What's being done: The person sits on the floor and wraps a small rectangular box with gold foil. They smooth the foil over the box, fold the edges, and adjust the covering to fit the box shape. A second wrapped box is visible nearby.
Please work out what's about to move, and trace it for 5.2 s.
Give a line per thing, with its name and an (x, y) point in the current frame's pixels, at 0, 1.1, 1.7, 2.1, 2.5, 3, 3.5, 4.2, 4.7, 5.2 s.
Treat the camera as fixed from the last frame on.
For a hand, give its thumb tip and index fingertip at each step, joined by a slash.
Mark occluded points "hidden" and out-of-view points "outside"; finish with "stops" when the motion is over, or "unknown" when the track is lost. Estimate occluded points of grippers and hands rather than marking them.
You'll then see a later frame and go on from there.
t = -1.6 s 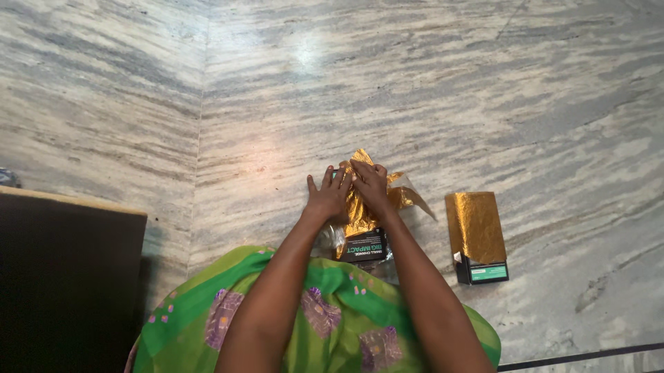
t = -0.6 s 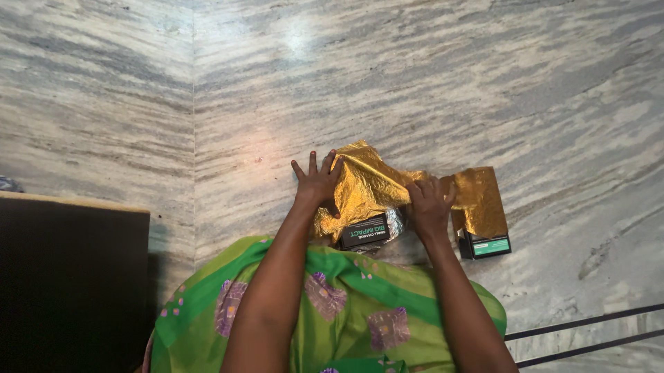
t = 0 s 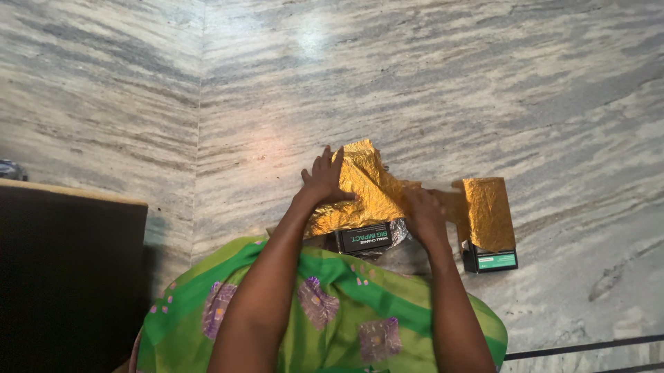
black and teal box: (360, 207) (360, 207) (360, 207) (360, 207) (360, 207) (360, 203) (376, 210) (375, 210) (385, 218) (389, 218)
gold foil sheet: (361, 194) (352, 186) (346, 179) (334, 179) (318, 191) (315, 186) (336, 188) (357, 176) (373, 184) (374, 194)
left hand: (356, 203)/(340, 149) (324, 221)/(318, 218) (340, 221)/(306, 225) (328, 241)/(301, 237) (328, 232)/(314, 223) (347, 225)/(330, 207) (353, 234)/(339, 215) (352, 235)/(347, 213) (349, 235)/(363, 204) (343, 222)/(341, 212)
right hand: (408, 208)/(403, 190) (406, 196)/(397, 189) (398, 188)/(399, 184) (383, 198)/(382, 194) (374, 201)/(371, 196) (370, 202)/(367, 198) (386, 205)/(378, 204) (387, 203)/(380, 201) (378, 216)/(368, 212) (383, 202)/(387, 194)

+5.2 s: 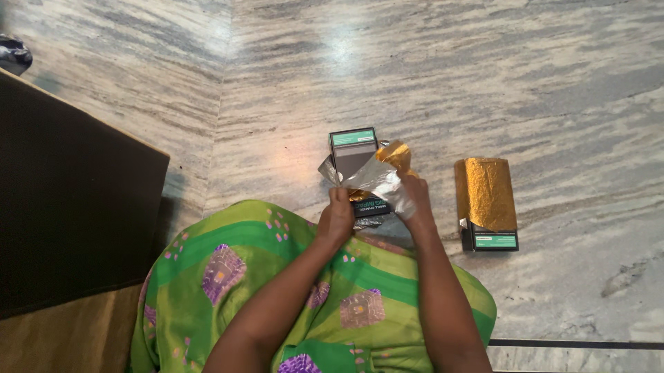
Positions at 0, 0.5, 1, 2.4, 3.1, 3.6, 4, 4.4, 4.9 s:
gold foil sheet: (378, 178) (346, 183) (352, 182) (371, 214) (391, 221) (370, 172) (366, 174) (369, 203) (367, 222)
left hand: (345, 203)/(344, 193) (332, 205)/(330, 199) (338, 203)/(333, 198) (363, 221)/(358, 200) (375, 205)/(375, 194) (314, 169)/(319, 166) (316, 174)/(316, 170) (319, 176)/(323, 176) (319, 162)/(318, 163)
right hand: (386, 186)/(391, 179) (407, 189)/(425, 164) (408, 190)/(408, 189) (414, 187)/(412, 173) (412, 181)/(410, 176) (474, 166)/(463, 173) (454, 185)/(454, 181) (459, 198)/(462, 174) (477, 162)/(488, 144)

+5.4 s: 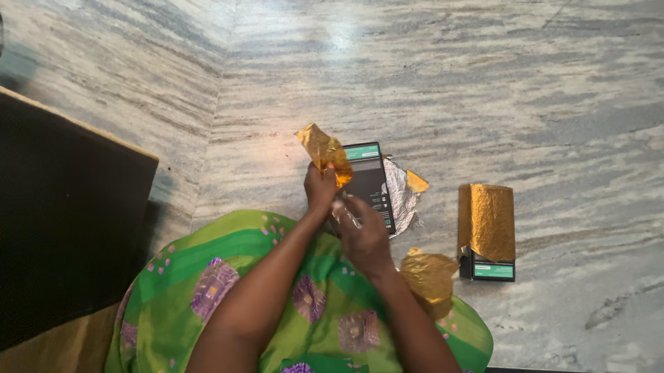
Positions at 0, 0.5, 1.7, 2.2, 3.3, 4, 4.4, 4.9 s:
black and teal box: (365, 189) (365, 189) (365, 189) (365, 189) (365, 189) (359, 186) (351, 189) (346, 193)
gold foil sheet: (342, 197) (390, 184) (350, 197) (342, 212) (353, 219) (355, 221) stops
left hand: (331, 164)/(325, 160) (384, 211)/(385, 207) (336, 162)/(343, 144) (362, 206)/(373, 194) (365, 222)/(373, 183) (357, 202)/(364, 162) (365, 208)/(362, 155) (353, 211)/(362, 157)
right hand: (341, 216)/(339, 197) (416, 191)/(420, 179) (375, 222)/(398, 200) (362, 236)/(380, 224) (385, 182)/(397, 164) (380, 175)/(399, 160) (380, 168)/(385, 170) (375, 161)/(374, 148)

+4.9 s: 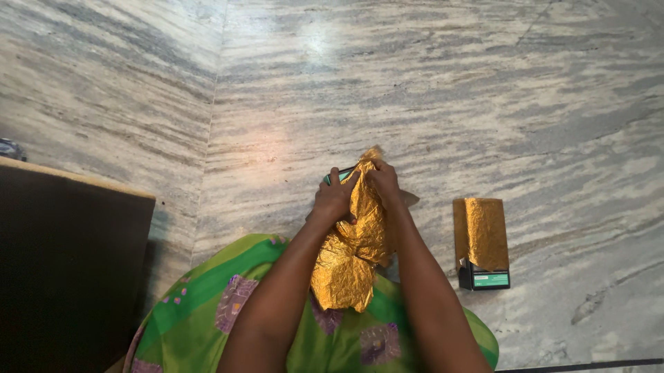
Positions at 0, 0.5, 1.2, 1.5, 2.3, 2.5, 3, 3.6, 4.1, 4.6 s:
black and teal box: (356, 213) (364, 217) (360, 224) (346, 239) (343, 225) (358, 227) (356, 209) (387, 225) (376, 207) (357, 191)
gold foil sheet: (353, 238) (355, 235) (350, 236) (325, 246) (342, 231) (353, 230) (356, 214) (373, 227) (367, 213) (355, 200)
left hand: (353, 224)/(358, 171) (349, 227)/(345, 163) (357, 196)/(358, 170) (344, 180)/(319, 166) (321, 174)/(314, 170) (326, 173)/(318, 162) (317, 163)/(307, 155) (334, 176)/(336, 173) (322, 167)/(316, 161) (302, 160)/(292, 154)
right hand: (368, 172)/(365, 159) (363, 176)/(363, 174) (357, 182)/(362, 175) (324, 194)/(342, 180) (379, 255)/(383, 241) (426, 240)/(432, 224) (397, 257)/(399, 253) (382, 250)/(370, 233) (384, 247)/(375, 233) (362, 264)/(364, 241)

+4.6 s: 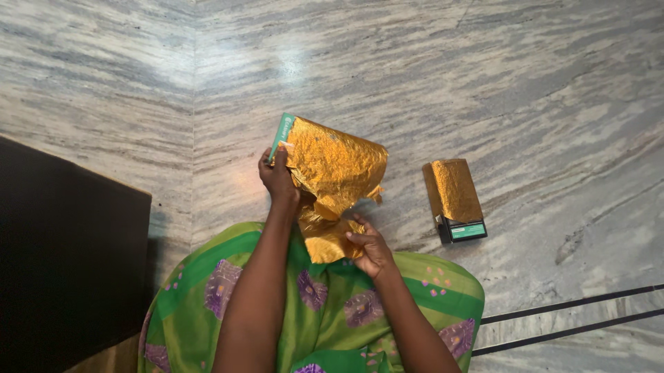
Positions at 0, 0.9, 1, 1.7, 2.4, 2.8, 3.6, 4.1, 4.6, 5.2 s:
black and teal box: (328, 163) (319, 150) (322, 155) (325, 190) (310, 153) (307, 138) (329, 187) (330, 193) (335, 201) (340, 209)
gold foil sheet: (334, 178) (328, 160) (325, 161) (329, 196) (319, 161) (323, 174) (331, 194) (331, 199) (344, 207) (348, 216)
left hand: (281, 150)/(272, 148) (266, 145)/(269, 140) (270, 145)/(277, 139) (285, 155)/(293, 153) (261, 151)/(270, 147) (256, 153)/(264, 146) (285, 157)/(294, 157) (290, 157)/(297, 157) (292, 158)/(301, 157) (303, 163)/(309, 162)
right hand: (348, 234)/(350, 215) (396, 222)/(404, 208) (405, 214)/(416, 202) (438, 208)/(439, 202) (411, 208)/(414, 206) (411, 210)/(424, 201) (436, 211)/(442, 191) (431, 208)/(437, 199) (447, 239)/(460, 210) (471, 251)/(480, 214)

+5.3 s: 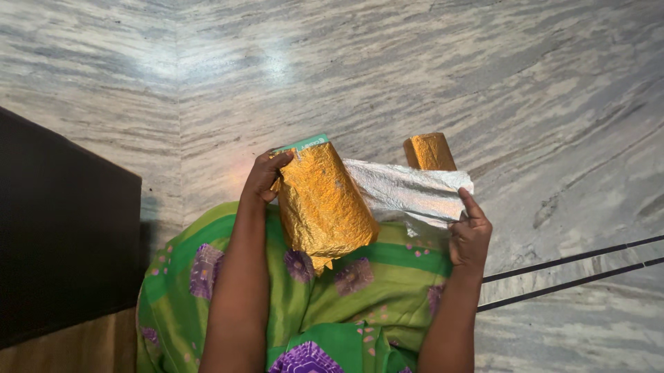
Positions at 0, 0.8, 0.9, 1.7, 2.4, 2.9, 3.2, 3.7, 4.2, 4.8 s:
black and teal box: (324, 198) (322, 185) (323, 184) (326, 182) (326, 191) (327, 191) (330, 191) (328, 193) (332, 181) (335, 185)
gold foil sheet: (331, 203) (321, 194) (320, 195) (331, 198) (323, 205) (324, 203) (327, 201) (325, 200) (330, 185) (331, 190)
left hand: (290, 154)/(292, 151) (288, 152)/(282, 150) (287, 151)/(283, 149) (283, 152)/(281, 146) (297, 156)/(292, 150) (295, 158)/(291, 152) (294, 158)/(292, 154) (299, 153)/(297, 154) (318, 168)/(303, 142) (303, 167)/(305, 169)
right hand: (448, 224)/(459, 188) (322, 255)/(312, 240) (318, 256)/(310, 243) (392, 193)/(389, 184) (324, 207)/(338, 182) (317, 226)/(335, 181) (326, 234)/(338, 179) (333, 233)/(344, 184) (343, 216)/(350, 176) (337, 218)/(356, 177)

